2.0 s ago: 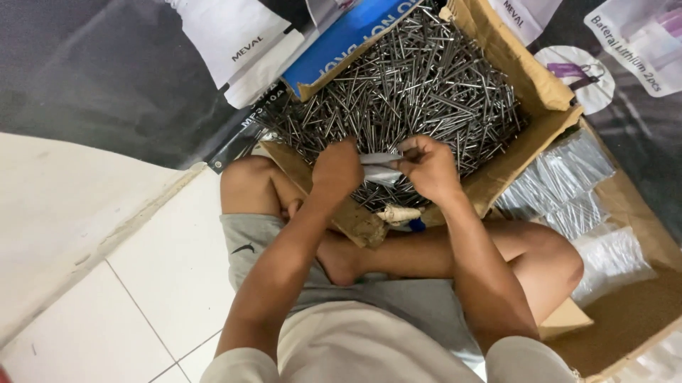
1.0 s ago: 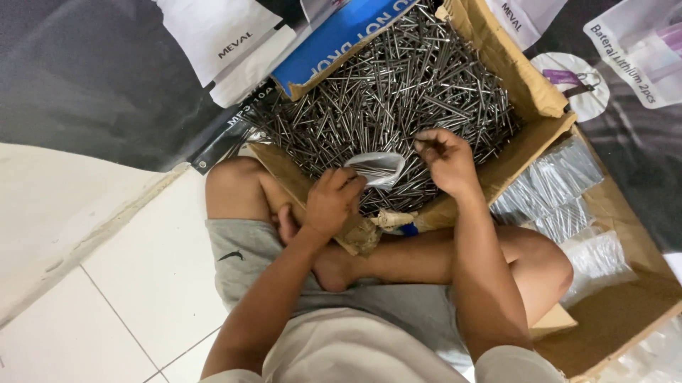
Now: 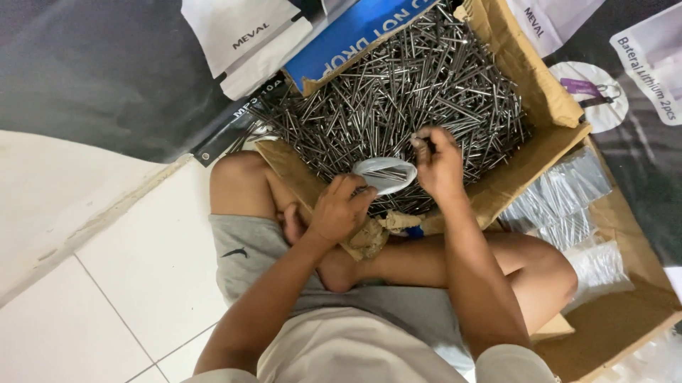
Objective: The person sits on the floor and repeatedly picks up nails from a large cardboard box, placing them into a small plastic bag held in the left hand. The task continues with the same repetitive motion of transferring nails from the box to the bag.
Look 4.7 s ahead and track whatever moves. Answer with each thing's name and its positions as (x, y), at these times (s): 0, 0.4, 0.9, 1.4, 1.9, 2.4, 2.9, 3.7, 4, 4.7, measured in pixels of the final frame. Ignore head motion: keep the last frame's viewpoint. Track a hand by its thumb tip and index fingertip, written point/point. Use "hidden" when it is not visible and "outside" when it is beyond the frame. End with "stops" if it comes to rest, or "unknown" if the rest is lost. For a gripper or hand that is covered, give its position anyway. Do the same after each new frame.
small clear plastic bag: (386, 174) (384, 177) (371, 178) (368, 176) (373, 175) (379, 175) stops
few steel nails: (420, 139) (432, 158) (382, 177) hidden hidden hidden hidden hidden hidden hidden
left hand: (373, 192)/(375, 192) (366, 195)/(372, 192) (368, 198)/(372, 197) (367, 198)/(372, 198) (358, 178)/(346, 159) (356, 170)/(357, 163) (378, 197)/(386, 183) (369, 194)/(376, 191) (371, 194)/(373, 189) (368, 190)/(371, 187)
right hand: (414, 141)/(416, 140) (423, 163)/(428, 153) (388, 183)/(382, 176) (384, 182)/(382, 180) (395, 179)/(392, 172) (398, 178)/(395, 169) (397, 174)/(396, 160) (419, 182)/(411, 168) (418, 166)/(416, 167) (435, 163)/(433, 147)

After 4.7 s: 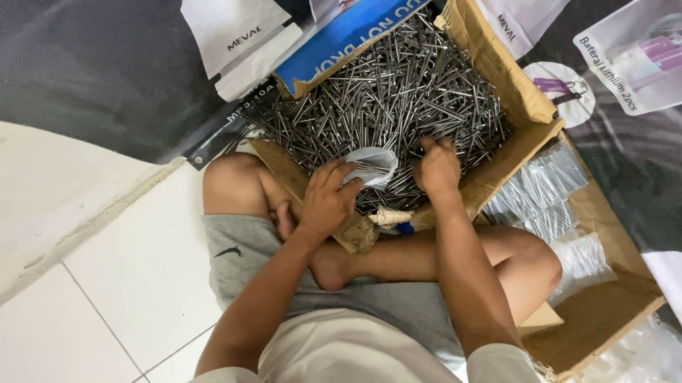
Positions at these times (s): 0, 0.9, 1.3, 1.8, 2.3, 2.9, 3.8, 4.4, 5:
few steel nails: hidden hidden (420, 153) (413, 166) (378, 169) (370, 168) hidden hidden hidden
right hand: (422, 162)/(419, 146) (429, 156)/(435, 146) (435, 160)/(434, 150) (423, 171)/(420, 164) (391, 183)/(388, 174) (382, 185)/(375, 169) (404, 172)/(399, 159) (415, 171)/(414, 170) (430, 174)/(429, 166)

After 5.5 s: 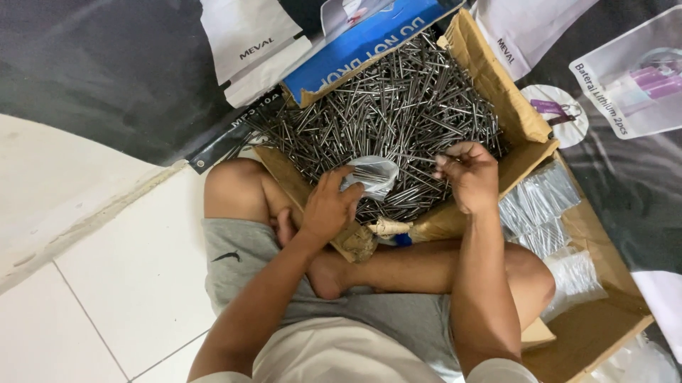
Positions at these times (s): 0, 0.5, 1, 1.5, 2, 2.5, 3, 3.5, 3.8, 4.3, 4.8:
few steel nails: (435, 160) (418, 177) (381, 176) (374, 176) (376, 172) hidden hidden hidden hidden hidden hidden
right hand: (438, 159)/(448, 151) (420, 181)/(429, 170) (383, 181)/(386, 176) (384, 184)/(382, 177) (387, 175)/(389, 166) (399, 181)/(395, 163) (393, 179)/(389, 158) (402, 192)/(402, 188) (405, 183)/(405, 174) (409, 176)/(410, 173) (432, 162)/(434, 158)

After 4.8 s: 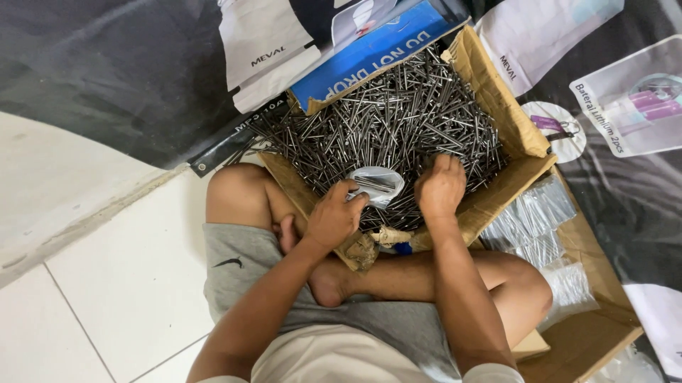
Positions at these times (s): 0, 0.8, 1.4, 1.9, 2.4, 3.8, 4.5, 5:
few steel nails: hidden (425, 167) (395, 188) (374, 186) (378, 182) hidden hidden hidden
few steel nails: hidden hidden hidden hidden hidden hidden (420, 167) (399, 184)
right hand: (433, 171)/(436, 167) (413, 166)/(418, 164) (395, 192)/(398, 185) (377, 193)/(376, 185) (391, 184)/(396, 173) (395, 187)/(393, 174) (413, 169)/(417, 165) (414, 186)/(411, 183)

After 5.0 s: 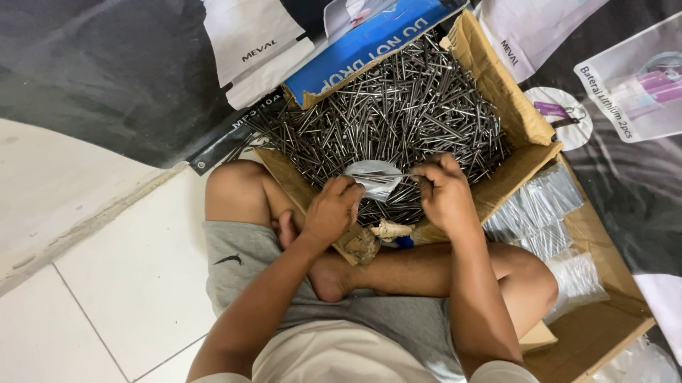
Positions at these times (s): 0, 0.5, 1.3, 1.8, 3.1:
few steel nails: (399, 176) (381, 177) (375, 178) hidden hidden
left hand: (355, 198)/(360, 193) (356, 198)/(361, 193) (357, 201)/(362, 193) (361, 190)/(346, 166) (368, 198)/(369, 186)
right hand: (414, 178)/(411, 174) (395, 186)/(393, 179) (390, 186)/(388, 179) (392, 186)/(397, 179) (399, 188)/(395, 177)

